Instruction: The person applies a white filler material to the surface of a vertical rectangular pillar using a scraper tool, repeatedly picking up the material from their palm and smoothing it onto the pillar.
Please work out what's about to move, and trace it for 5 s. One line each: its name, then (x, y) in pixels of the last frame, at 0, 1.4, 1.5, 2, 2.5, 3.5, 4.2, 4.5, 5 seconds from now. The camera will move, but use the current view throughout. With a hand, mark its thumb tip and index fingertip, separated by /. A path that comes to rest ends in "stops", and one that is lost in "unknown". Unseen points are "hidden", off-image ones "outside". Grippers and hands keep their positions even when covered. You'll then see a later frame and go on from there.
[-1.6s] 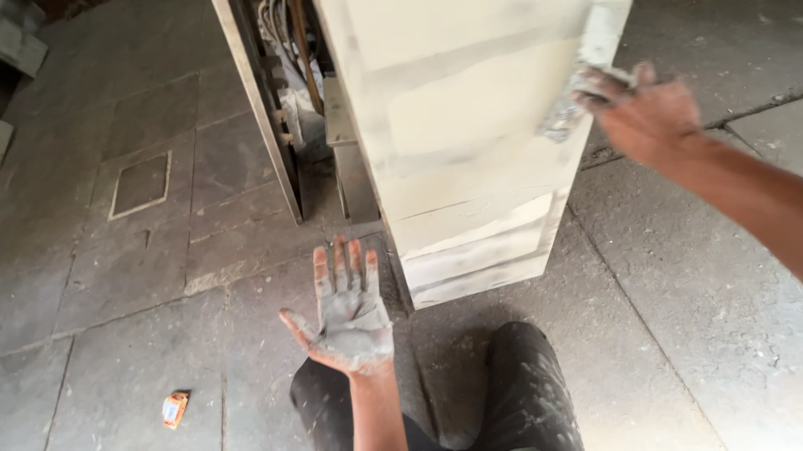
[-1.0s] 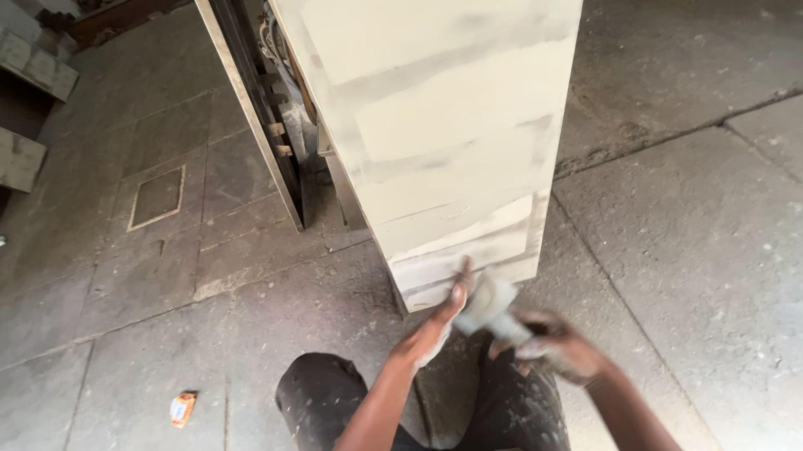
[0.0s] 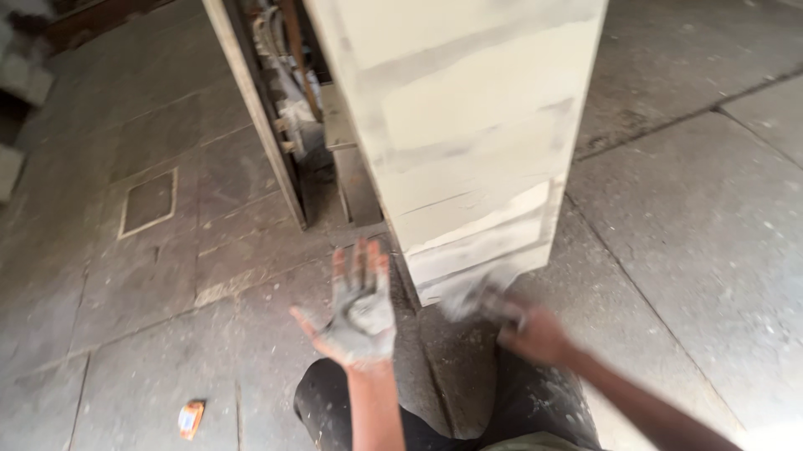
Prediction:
putty-covered scraper: (474, 298) (481, 378) (494, 355) (578, 186) (435, 247) (428, 292) (533, 168) (569, 242) (477, 375)
left hand: (288, 311)/(344, 252) (444, 282)/(468, 288) (417, 280)/(433, 284) (222, 407)/(243, 379) outside/(220, 449) (292, 333)/(324, 287) (283, 357)/(318, 321) (331, 334)/(350, 315) (412, 312)/(443, 300)
right hand: (506, 328)/(481, 284) (515, 402)/(486, 380) (526, 384)/(501, 365) (550, 220)/(579, 194) (405, 266)/(443, 249) (462, 311)/(420, 287) (554, 194)/(532, 180) (584, 267)/(574, 255) (516, 402)/(483, 374)

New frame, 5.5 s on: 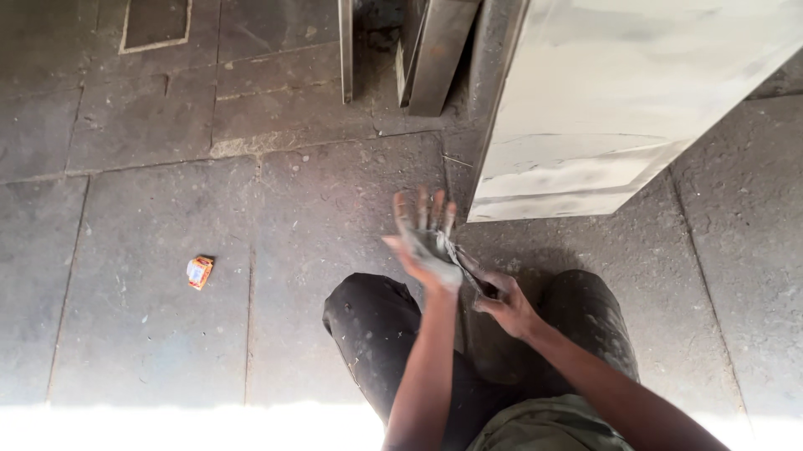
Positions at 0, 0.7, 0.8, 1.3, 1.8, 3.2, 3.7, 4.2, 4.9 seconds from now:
putty-covered scraper: (458, 261) (473, 27) outside (515, 293) (642, 245) (449, 196) (485, 253) (510, 137) (603, 245)
left hand: (383, 241)/(398, 197) (356, 215)/(405, 171) (348, 206)/(398, 148) (477, 254)/(493, 247) (429, 209)/(432, 207) (402, 197)/(394, 169) (335, 221)/(376, 188) (344, 218)/(376, 196) (457, 235)/(462, 218)
right hand: (474, 297)/(466, 263) outside (543, 98)/(533, 66) (545, 347)/(519, 298) (643, 276)/(622, 258) (465, 237)/(454, 199) (503, 288)/(481, 250) (540, 169)/(510, 148) (611, 291)/(597, 255)

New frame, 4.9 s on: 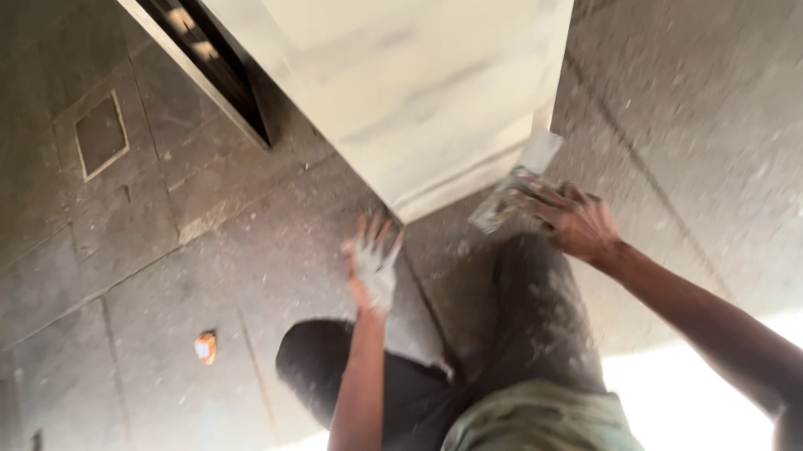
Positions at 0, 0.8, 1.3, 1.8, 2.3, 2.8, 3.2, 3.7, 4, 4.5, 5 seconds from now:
putty-covered scraper: (517, 183) (544, 153) (508, 117) (417, 163) (367, 219) (417, 204) (387, 136) (602, 78) (520, 196) (439, 293) (390, 281)
left hand: (344, 246)/(362, 216) (303, 223)/(322, 196) (271, 246)/(301, 214) (259, 253)/(280, 216) (309, 234)/(317, 186) (259, 280)/(293, 226) (285, 263)/(314, 223) (271, 301)/(299, 259) (374, 250)/(378, 223) (352, 251)/(351, 208) (259, 292)/(297, 233)
right hand: (541, 226)/(512, 197) (552, 166)/(545, 155) (488, 155)/(515, 109) (391, 185)/(423, 164) (391, 271)/(377, 225) (464, 232)/(419, 213) (434, 160)/(395, 149) (620, 109)/(600, 101) (546, 234)/(537, 190) (474, 328)/(444, 288) (423, 320)/(388, 282)

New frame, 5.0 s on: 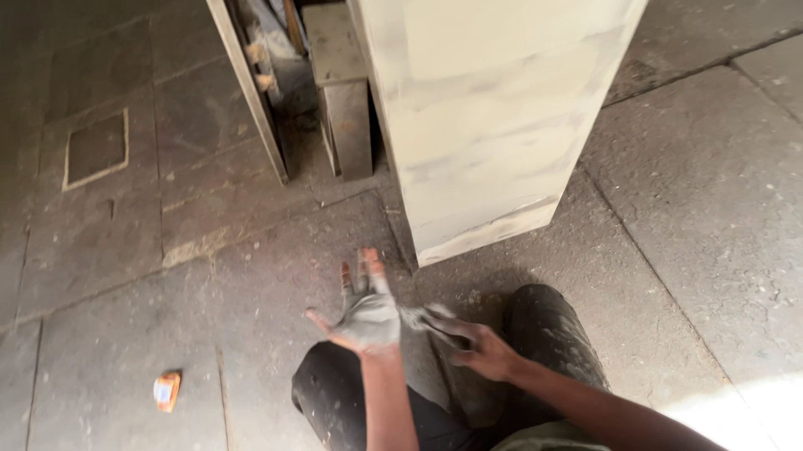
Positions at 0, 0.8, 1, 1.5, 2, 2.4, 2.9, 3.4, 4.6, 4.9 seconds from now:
putty-covered scraper: (427, 318) (550, 183) (600, 199) (585, 206) (483, 243) (412, 268) (460, 295) (560, 216) (329, 251) (387, 258)
left hand: (303, 311)/(342, 262) (326, 299)/(362, 268) (329, 299)/(365, 269) (330, 291)/(366, 261) (293, 292)/(323, 256) (300, 291)/(321, 266) (433, 249)/(456, 264) (343, 249)/(370, 241) (256, 292)/(282, 261) (336, 265)/(331, 222)
right hand: (455, 361)/(428, 317) (552, 218)/(553, 190) (605, 194)/(597, 191) (583, 218)/(575, 216) (417, 84)/(420, 10) (421, 283)/(418, 264) (490, 316)/(471, 297) (560, 235)/(560, 214) (337, 277)/(340, 251) (406, 306)/(386, 268)

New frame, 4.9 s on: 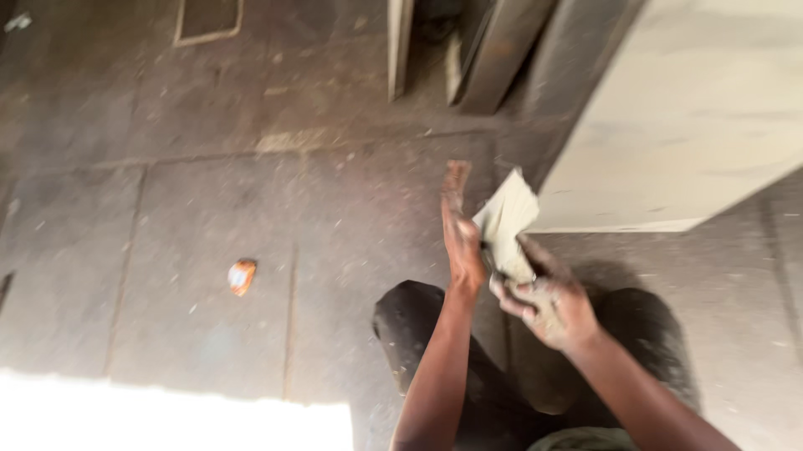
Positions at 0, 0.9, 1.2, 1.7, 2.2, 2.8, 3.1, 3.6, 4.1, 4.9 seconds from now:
putty-covered scraper: (507, 225) (741, 173) (567, 194) (488, 279) (647, 310) (486, 318) (513, 318) (531, 354) (710, 257) outside
left hand: (460, 226)/(448, 165) (282, 348)/(324, 288) (282, 370)/(322, 305) (428, 281)/(436, 265) (513, 281)/(534, 205) (434, 327)/(415, 239) (356, 264)/(404, 199) (540, 254)/(557, 276) (480, 250)/(494, 226) (365, 276)/(399, 252)
right hand: (521, 291)/(500, 237) (713, 200)/(730, 175) (549, 215)/(564, 196) (534, 323)/(499, 283) (681, 402)/(638, 325) (517, 375)/(483, 310) (539, 358)/(523, 310) (567, 403)/(534, 363) (728, 294)/(709, 256) outside

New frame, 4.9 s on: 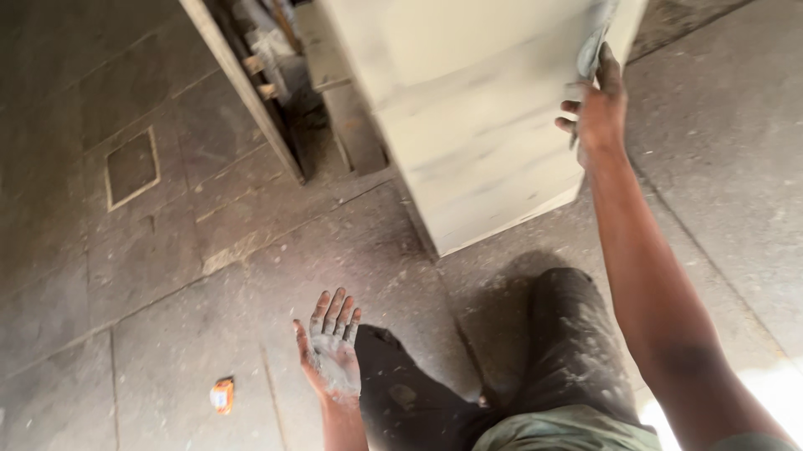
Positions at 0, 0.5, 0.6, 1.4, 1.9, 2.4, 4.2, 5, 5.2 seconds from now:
putty-covered scraper: (592, 56) (409, 127) (375, 141) (408, 300) (635, 22) (424, 128) hidden (492, 305) (538, 246)
left hand: (295, 325)/(327, 296) (247, 378)/(276, 338) (240, 370)/(269, 328) (251, 297)/(290, 219) (230, 324)/(279, 260) (201, 388)/(250, 319) (312, 314)/(358, 262) (464, 226)/(494, 252) (377, 225)/(420, 222)
right hand: (584, 83)/(608, 48) (367, 163)/(429, 137) (338, 171)/(384, 139) (434, 334)/(407, 288) (615, 81)/(623, 45) (420, 166)/(421, 150) unknown

